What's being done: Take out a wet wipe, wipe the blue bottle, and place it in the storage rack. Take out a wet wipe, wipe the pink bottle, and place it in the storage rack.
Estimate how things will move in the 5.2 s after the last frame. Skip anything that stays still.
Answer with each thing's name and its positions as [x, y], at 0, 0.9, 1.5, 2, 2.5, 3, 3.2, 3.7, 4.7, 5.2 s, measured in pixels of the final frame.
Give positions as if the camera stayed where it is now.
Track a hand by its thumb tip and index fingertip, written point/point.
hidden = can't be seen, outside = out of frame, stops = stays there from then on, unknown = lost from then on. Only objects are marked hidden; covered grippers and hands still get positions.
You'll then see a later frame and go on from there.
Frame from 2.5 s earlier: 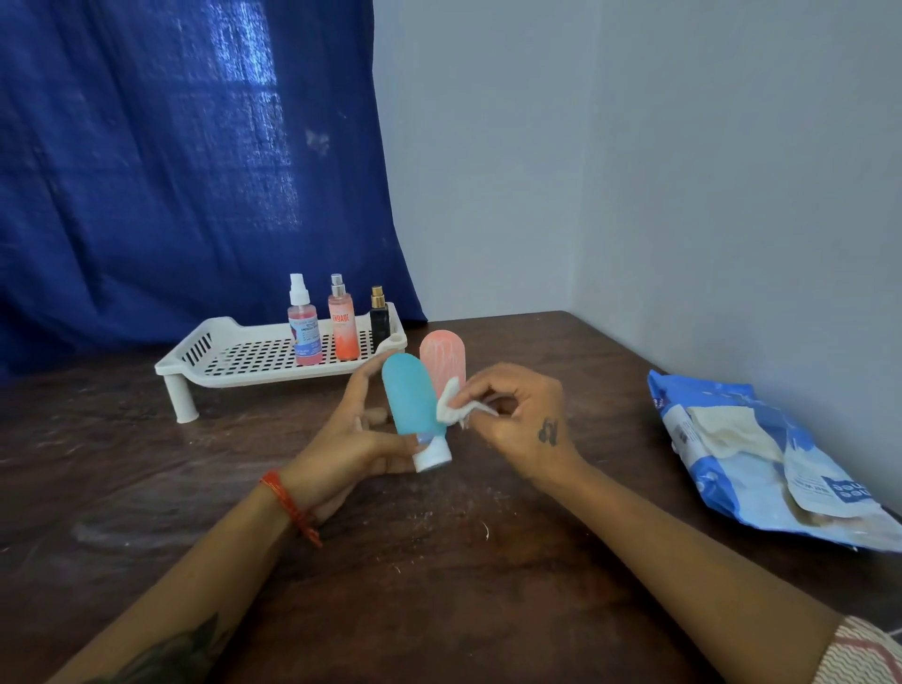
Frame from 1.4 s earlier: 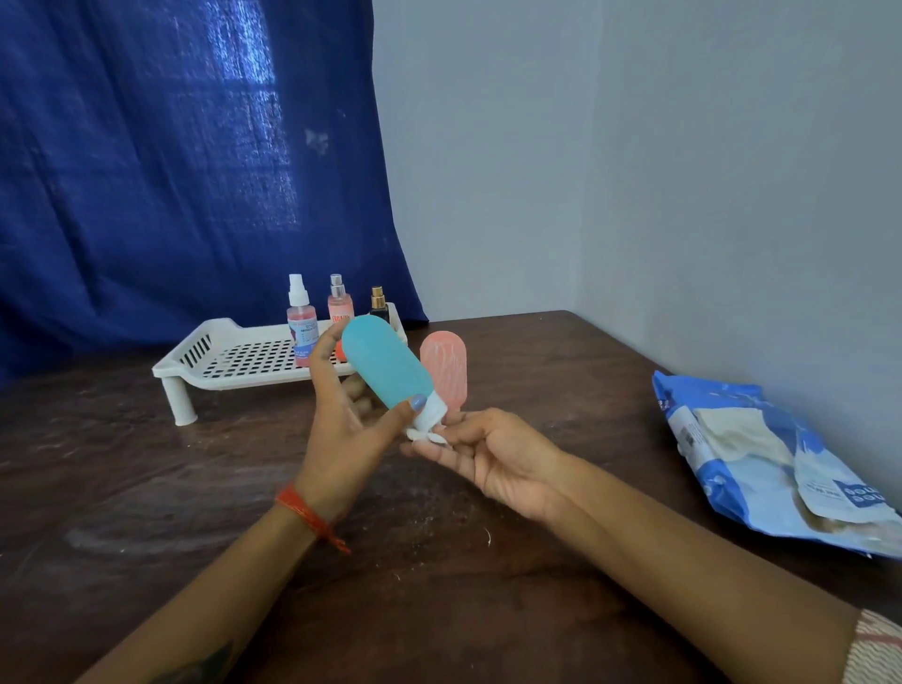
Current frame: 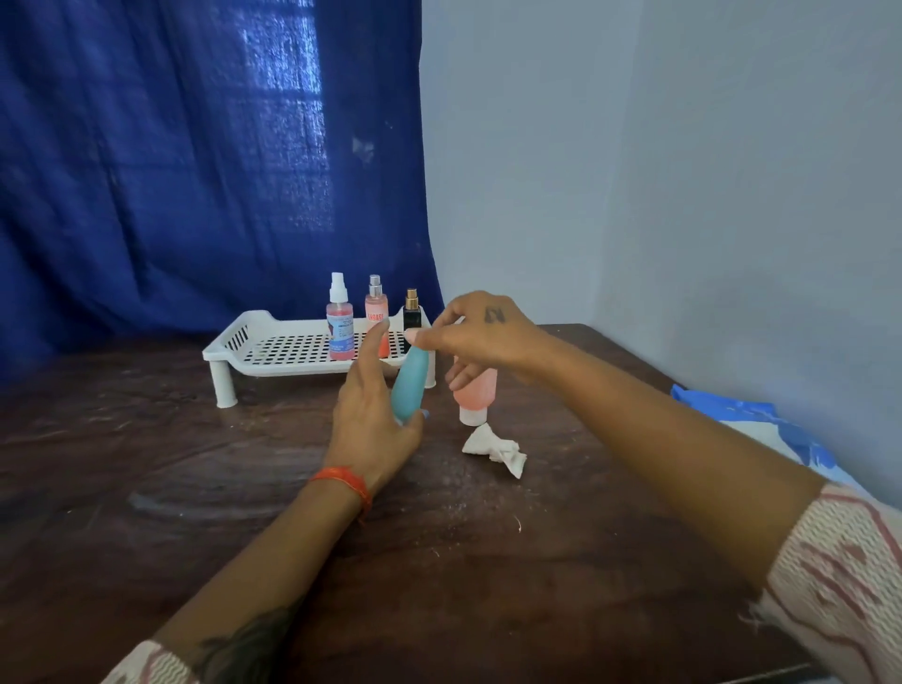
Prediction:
blue squeeze bottle: [410, 384] [334, 306] [295, 304] [301, 319] stops
pink squeeze bottle: [475, 384] [475, 384] [475, 384] [475, 384] [475, 384] [475, 384] [475, 384] [480, 372] [443, 407] [444, 412]
crumpled white wet wipe: [496, 450] [496, 450] [496, 450] [496, 450] [496, 450] [496, 450] [496, 450] [496, 450] [496, 455] [479, 383]
left hand: [426, 410]/[382, 319] [330, 386]/[277, 322] [326, 386]/[278, 331] [328, 387]/[282, 329] [328, 386]/[282, 329] [372, 396]/[332, 322] [430, 394]/[394, 316] [465, 424]/[429, 337] [461, 446]/[436, 338] [461, 453]/[442, 344]
right hand: [407, 335]/[429, 343] [341, 273]/[325, 267] [298, 272]/[282, 272] [302, 288]/[286, 286] [303, 278]/[290, 263] [421, 294]/[413, 269] [460, 344]/[449, 307] [485, 369]/[484, 315] [478, 458]/[470, 441] [465, 376]/[462, 352]

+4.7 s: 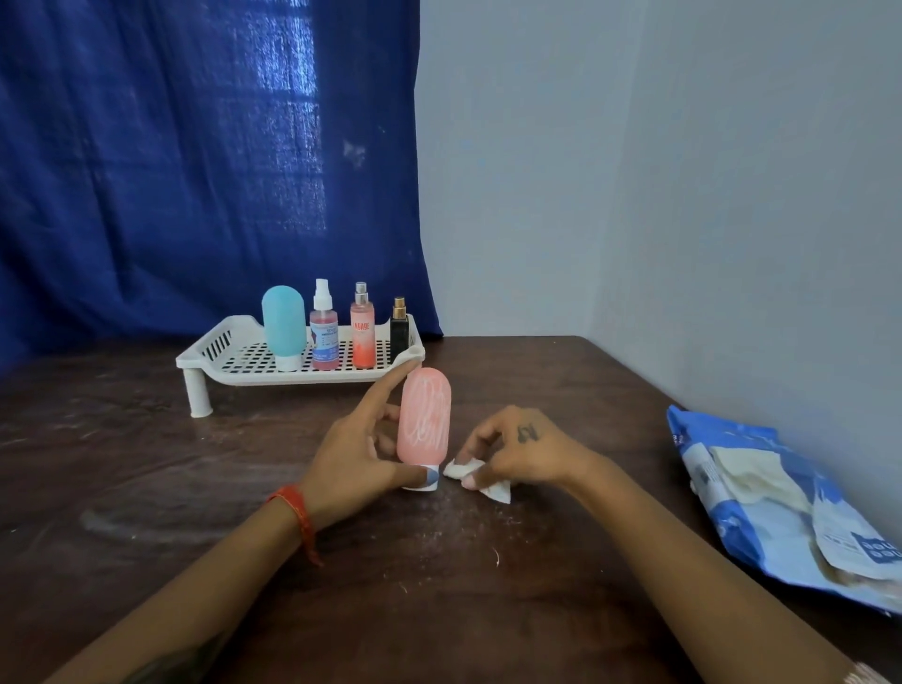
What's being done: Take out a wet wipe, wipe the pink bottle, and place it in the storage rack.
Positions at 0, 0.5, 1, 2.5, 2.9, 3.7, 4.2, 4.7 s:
crumpled white wet wipe: [478, 478] [461, 401] [457, 403] [465, 408] [448, 389] [460, 390] [447, 379] [425, 383]
left hand: [439, 468]/[416, 351] [438, 476]/[423, 358] [436, 480]/[426, 364] stops
right hand: [458, 480]/[451, 462] [446, 393]/[444, 367] [441, 397]/[445, 386] [445, 399]/[446, 384] [438, 388]/[438, 370] [449, 383]/[448, 373] [456, 384]/[453, 372] [436, 422]/[430, 382]

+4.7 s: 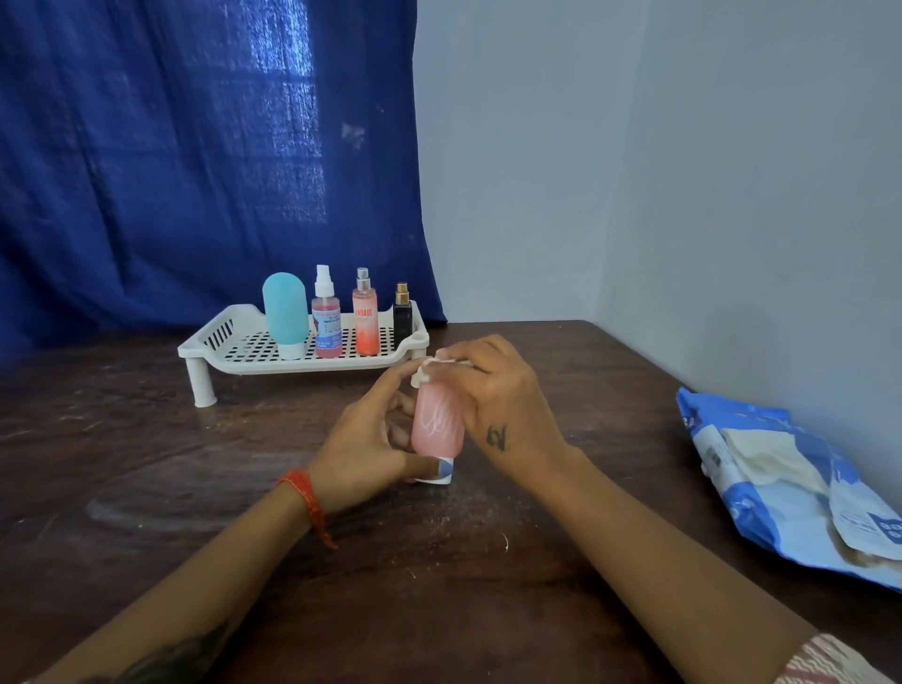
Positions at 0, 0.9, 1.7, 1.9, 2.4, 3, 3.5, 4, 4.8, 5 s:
crumpled white wet wipe: [430, 368] [466, 377] [474, 395] [476, 391] [478, 393] [476, 404] [476, 405] [477, 409] [480, 395] [477, 406]
right hand: [442, 408]/[435, 368] [470, 370]/[462, 350] [449, 384]/[447, 370] [454, 383]/[454, 368] [453, 383]/[455, 372] [444, 395]/[445, 386] [443, 398]/[444, 389] [443, 400]/[445, 391] [455, 381]/[456, 370] [446, 395]/[445, 386]

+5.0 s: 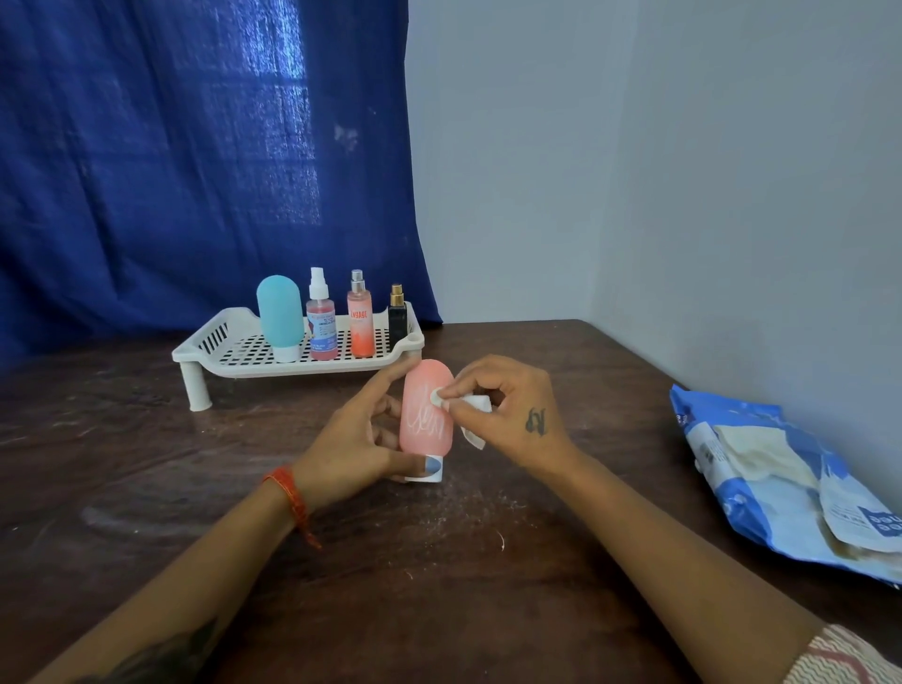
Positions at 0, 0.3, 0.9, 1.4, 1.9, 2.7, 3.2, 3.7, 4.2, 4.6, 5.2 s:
crumpled white wet wipe: [472, 406] [478, 391] [476, 425] [474, 413] [476, 413] [470, 421] [468, 424] [470, 430] [466, 431] [468, 417] [463, 403]
right hand: [442, 396]/[441, 387] [454, 379]/[453, 369] [452, 403]/[454, 405] [444, 400]/[446, 398] [444, 404]/[445, 403] [438, 417]/[437, 410] [434, 425]/[433, 416] [435, 428]/[433, 422] [432, 430]/[430, 423] [440, 407]/[437, 401] [436, 397]/[434, 384]

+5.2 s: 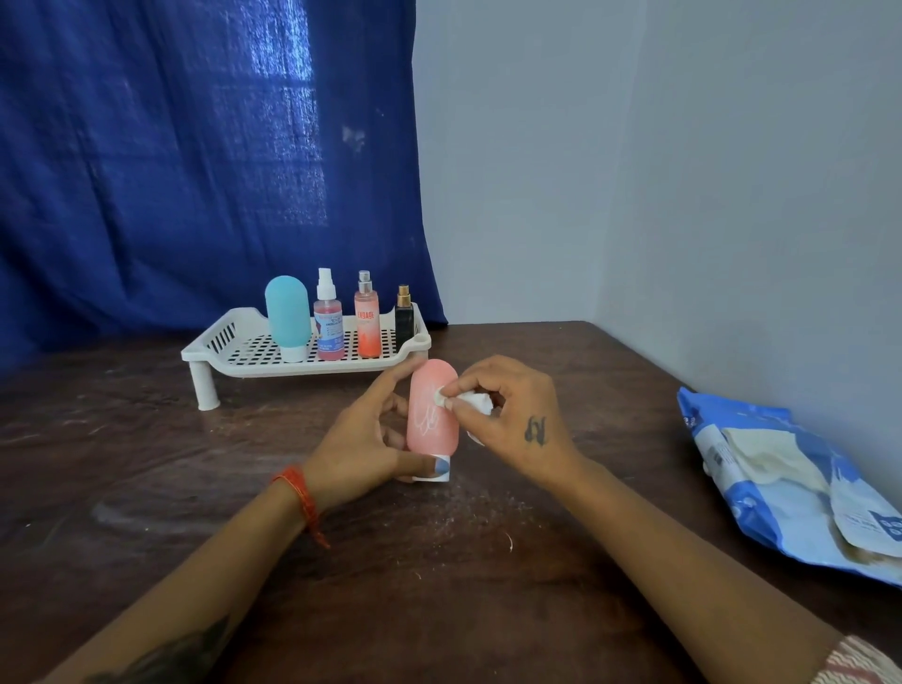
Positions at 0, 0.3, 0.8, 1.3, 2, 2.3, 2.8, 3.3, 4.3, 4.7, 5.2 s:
pink squeeze bottle: [433, 417] [432, 417] [430, 416] [434, 418] [436, 418] [437, 419] [437, 419] [432, 409] [434, 405] [447, 418] [452, 419]
crumpled white wet wipe: [471, 403] [472, 422] [464, 425] [460, 405] [461, 407] [440, 369] [441, 382] [411, 431] [407, 437] [442, 361] [482, 369]
left hand: [447, 461]/[429, 348] [446, 460]/[428, 349] [445, 465]/[430, 350] [448, 463]/[432, 348] [451, 463]/[437, 349] [453, 462]/[434, 348] [449, 460]/[433, 348] [448, 465]/[434, 350] [457, 465]/[415, 333] [454, 465]/[429, 334] [459, 460]/[446, 345]
right hand: [444, 398]/[442, 385] [442, 429]/[442, 419] [437, 434]/[430, 422] [443, 401]/[432, 390] [444, 403]/[431, 393] [448, 383]/[441, 356] [456, 388]/[444, 372] [439, 433]/[406, 428] [436, 447]/[410, 437] [464, 387]/[452, 352] [482, 363]/[475, 350]

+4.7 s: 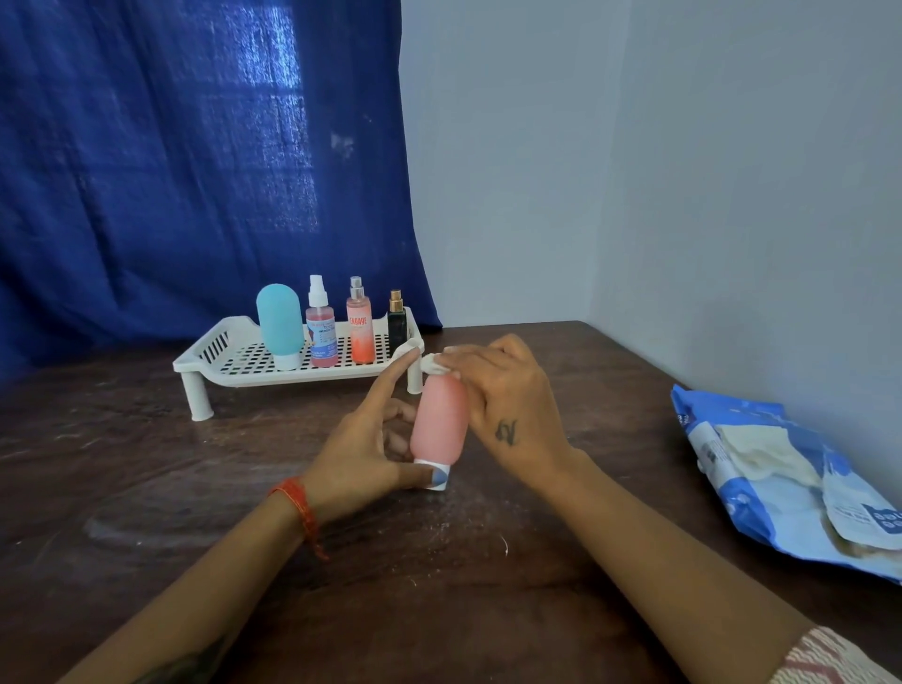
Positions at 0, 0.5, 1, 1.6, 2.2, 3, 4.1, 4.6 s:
crumpled white wet wipe: [434, 365] [474, 373] [476, 421] [422, 433] [451, 393] [450, 387] [453, 378] [463, 381]
left hand: [448, 470]/[420, 339] [452, 465]/[437, 350] [443, 460]/[423, 352] [438, 463]/[422, 354] [435, 462]/[417, 353] [441, 464]/[420, 353] [446, 485]/[444, 369] [440, 469]/[437, 368]
right hand: [457, 391]/[444, 357] [474, 367]/[467, 353] [468, 410]/[467, 407] [443, 436]/[418, 425] [458, 407]/[451, 395] [445, 395]/[451, 385] [450, 365]/[440, 347] [466, 368]/[456, 334]

